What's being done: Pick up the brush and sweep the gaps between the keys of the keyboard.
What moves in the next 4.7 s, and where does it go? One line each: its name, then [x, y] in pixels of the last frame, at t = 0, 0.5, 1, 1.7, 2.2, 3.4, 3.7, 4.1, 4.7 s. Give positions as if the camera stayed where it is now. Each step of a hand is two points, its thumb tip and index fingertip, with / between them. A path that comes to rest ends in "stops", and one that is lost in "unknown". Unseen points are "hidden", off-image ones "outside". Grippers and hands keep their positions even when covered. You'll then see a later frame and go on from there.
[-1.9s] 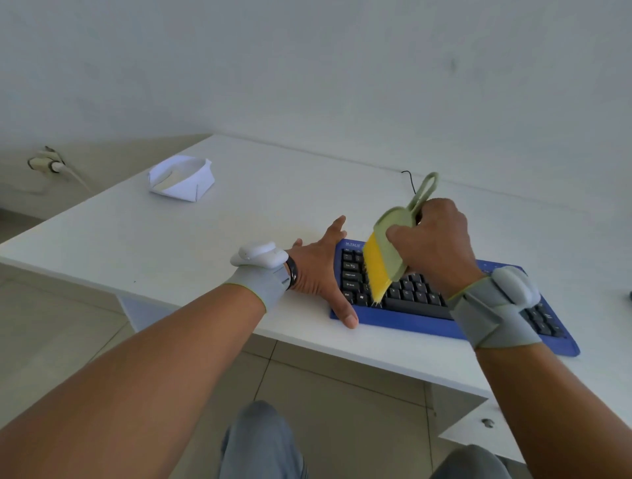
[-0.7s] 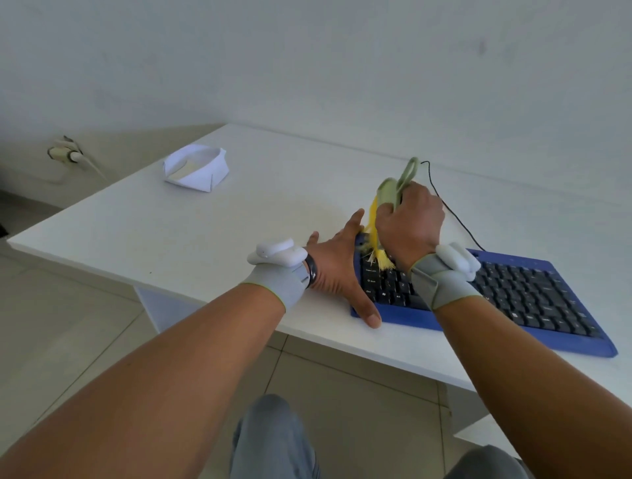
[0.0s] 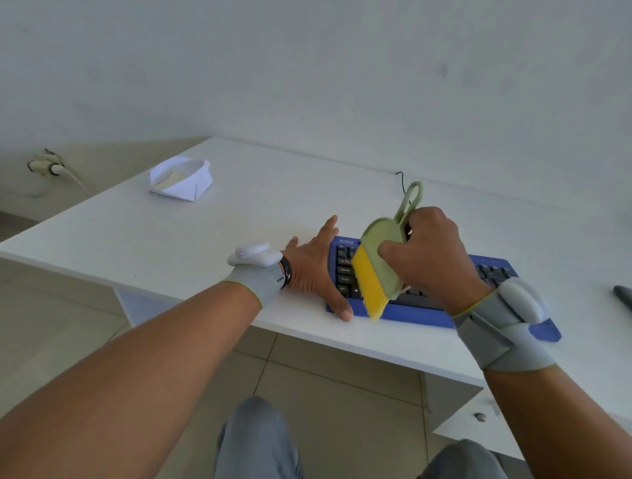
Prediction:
small green hand brush with yellow bristles: [382, 254] [387, 265] [368, 274] [379, 286] [392, 287] [356, 259] [404, 238] [422, 232] [404, 221]
left hand: [356, 311]/[334, 215] [337, 320]/[333, 218] [344, 320]/[331, 218] [344, 318]/[331, 220] [343, 319]/[332, 221] [347, 323]/[335, 226] [341, 318]/[335, 221] [410, 246]/[411, 216] [397, 222]/[386, 224]
right hand: [387, 238]/[408, 244] [386, 256]/[406, 258] [371, 274]/[386, 275] [390, 286]/[389, 287] [400, 286]/[391, 285] [363, 254]/[360, 248] [413, 235]/[412, 236] [428, 229]/[431, 227] [442, 277]/[456, 238]

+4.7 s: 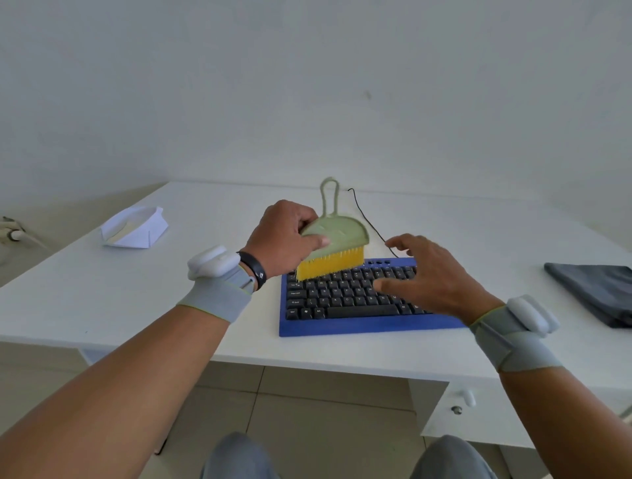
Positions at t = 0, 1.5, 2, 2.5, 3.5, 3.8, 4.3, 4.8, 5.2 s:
small green hand brush with yellow bristles: [333, 237] [367, 241] [327, 229] [320, 238] [357, 241] [325, 234] [338, 247] [354, 245] [334, 234]
left hand: [327, 239]/[317, 242] [369, 248]/[348, 242] [326, 235]/[313, 226] [313, 242]/[304, 231] [360, 250]/[345, 238] [329, 245]/[313, 231] [342, 257]/[327, 243] [359, 257]/[345, 245] [343, 244]/[326, 236]
right hand: [375, 283]/[386, 244] [360, 322]/[391, 263] [360, 321]/[391, 263] [359, 320]/[390, 264] [358, 322]/[391, 270] [357, 322]/[391, 273] [357, 322]/[392, 274] [358, 322]/[392, 273] [391, 320]/[394, 250]

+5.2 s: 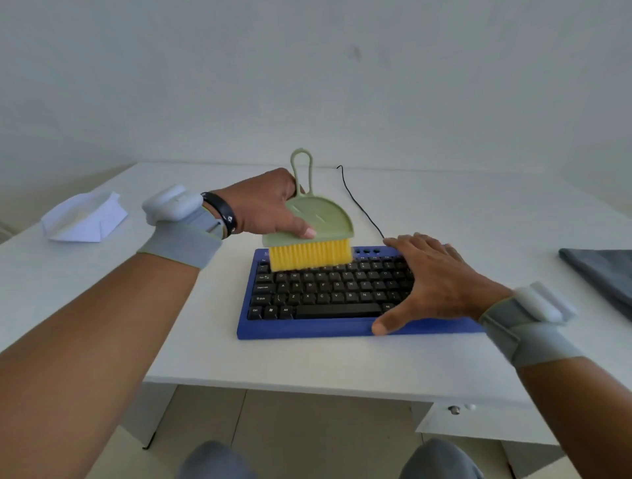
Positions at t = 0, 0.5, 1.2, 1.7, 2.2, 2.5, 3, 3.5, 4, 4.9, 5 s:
small green hand brush with yellow bristles: [309, 222] [332, 238] [316, 242] [344, 229] [289, 209] [346, 233] [326, 212] [271, 232] [296, 231] [279, 231] [256, 229]
left hand: [319, 236]/[300, 225] [338, 249]/[326, 234] [322, 251]/[308, 241] [345, 237]/[328, 231] [285, 213]/[268, 210] [346, 238]/[332, 233] [324, 219]/[307, 221] [271, 235]/[254, 223] [300, 240]/[279, 242] [281, 241]/[271, 235] [259, 237]/[244, 233]
right hand: [376, 329]/[383, 239] [385, 334]/[387, 243] [374, 336]/[386, 245] [366, 335]/[384, 244] [365, 336]/[384, 247] [363, 335]/[386, 246] [363, 334]/[386, 244] [361, 336]/[385, 246] [321, 328]/[350, 244] [296, 320]/[336, 257] [297, 319]/[336, 255]

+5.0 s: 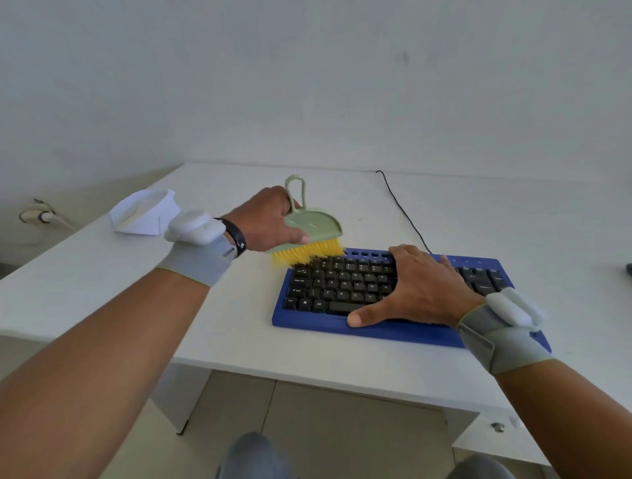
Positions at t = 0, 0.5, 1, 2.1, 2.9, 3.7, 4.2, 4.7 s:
small green hand brush with yellow bristles: [307, 229] [372, 219] [342, 215] [370, 221] [393, 205] [368, 236] [426, 226] [327, 230]
left hand: [310, 236]/[295, 233] [376, 228]/[359, 224] [346, 226]/[334, 223] [371, 227]/[352, 221] [393, 212]/[375, 205] [373, 245]/[354, 232] [428, 234]/[415, 223] [335, 240]/[318, 227]
right hand: [351, 318]/[384, 258] [371, 311]/[415, 250] [371, 314]/[412, 254] [385, 321]/[431, 247] [398, 326]/[435, 248] [394, 327]/[428, 250] [405, 325]/[425, 257] [400, 323]/[438, 247]

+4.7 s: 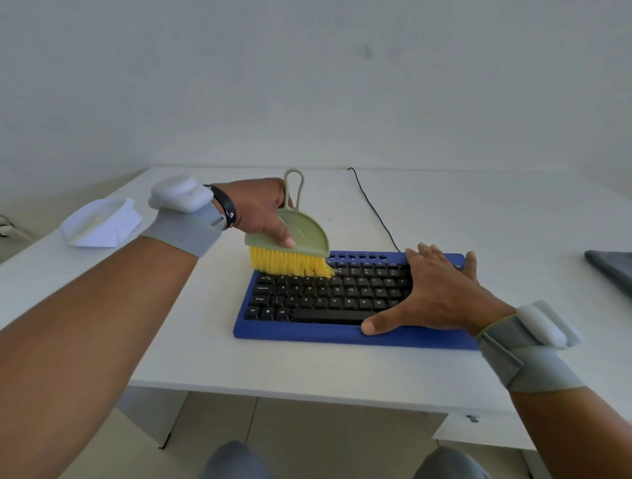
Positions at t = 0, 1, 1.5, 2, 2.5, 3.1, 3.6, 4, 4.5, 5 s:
small green hand brush with yellow bristles: [291, 234] [278, 235] [357, 252] [277, 253] [329, 254] [296, 235] [346, 269] [275, 258] [348, 275] [274, 264]
left hand: [299, 244]/[283, 231] [283, 241]/[261, 219] [366, 263]/[349, 249] [282, 264]/[267, 247] [337, 266]/[315, 257] [306, 243]/[283, 237] [354, 279]/[337, 258] [283, 267]/[251, 257] [359, 285]/[335, 272] [280, 273]/[249, 264]
right hand: [364, 327]/[405, 246] [353, 335]/[399, 250] [363, 336]/[424, 257] [364, 336]/[422, 257] [343, 345]/[404, 254] [342, 347]/[404, 249] [371, 351]/[435, 266] [371, 350]/[433, 266] [356, 354]/[411, 266] [355, 353]/[408, 264]

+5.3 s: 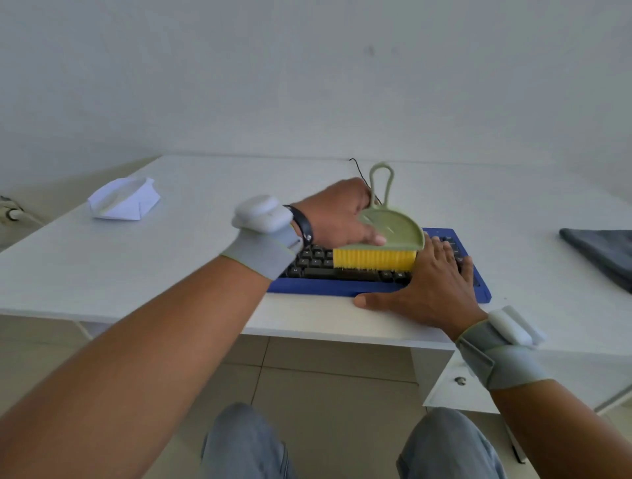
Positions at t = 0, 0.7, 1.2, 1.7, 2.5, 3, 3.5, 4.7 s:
small green hand brush with yellow bristles: [380, 230] [272, 213] [293, 174] [297, 210] [286, 210] [272, 201] [269, 208] [260, 233]
left hand: [388, 241]/[368, 233] [279, 222]/[252, 215] [290, 177]/[281, 178] [293, 217]/[285, 208] [281, 215]/[273, 208] [271, 197]/[255, 191] [266, 212]/[256, 207] [256, 236]/[244, 231]
right hand: [357, 299]/[423, 228] [348, 296]/[403, 226] [294, 277]/[348, 225] [291, 279]/[348, 227] [289, 288]/[343, 228] [290, 283]/[344, 227] [286, 284]/[337, 231] [288, 288]/[334, 233]

